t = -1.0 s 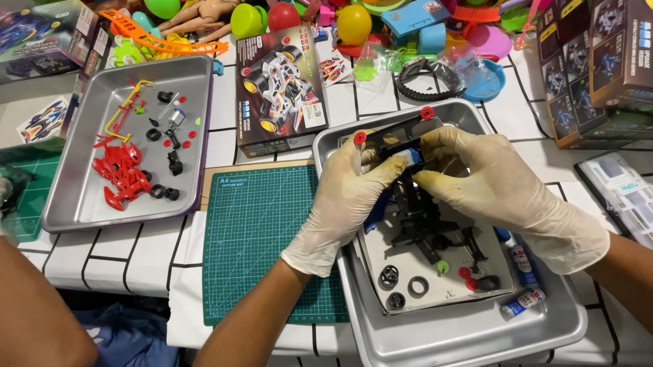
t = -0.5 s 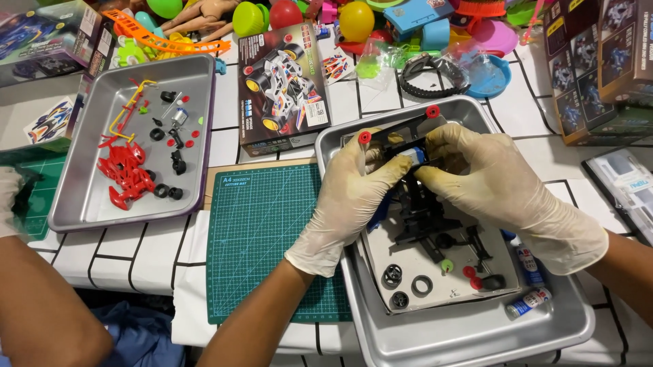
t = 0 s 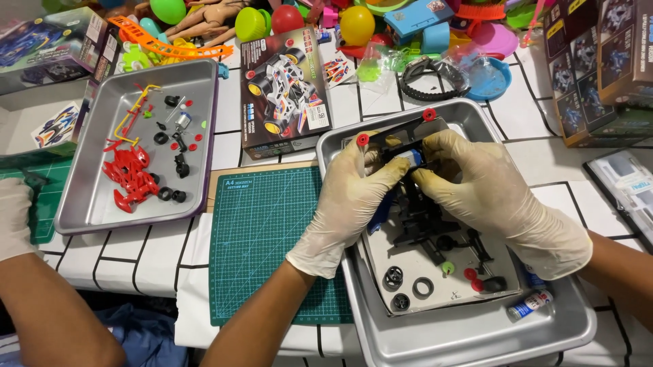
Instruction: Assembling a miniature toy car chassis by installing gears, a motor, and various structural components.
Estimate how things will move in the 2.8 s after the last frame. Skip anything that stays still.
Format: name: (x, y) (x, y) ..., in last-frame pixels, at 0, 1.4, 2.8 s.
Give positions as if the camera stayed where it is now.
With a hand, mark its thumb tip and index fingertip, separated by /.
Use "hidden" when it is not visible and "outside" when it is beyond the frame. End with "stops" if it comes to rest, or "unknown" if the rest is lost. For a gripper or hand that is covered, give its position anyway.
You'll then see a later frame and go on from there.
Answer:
left hand: (410, 157)/(406, 140) (407, 162)/(404, 172) (403, 151)/(409, 139)
right hand: (418, 175)/(418, 144) (413, 185)/(424, 142) (422, 169)/(426, 130)

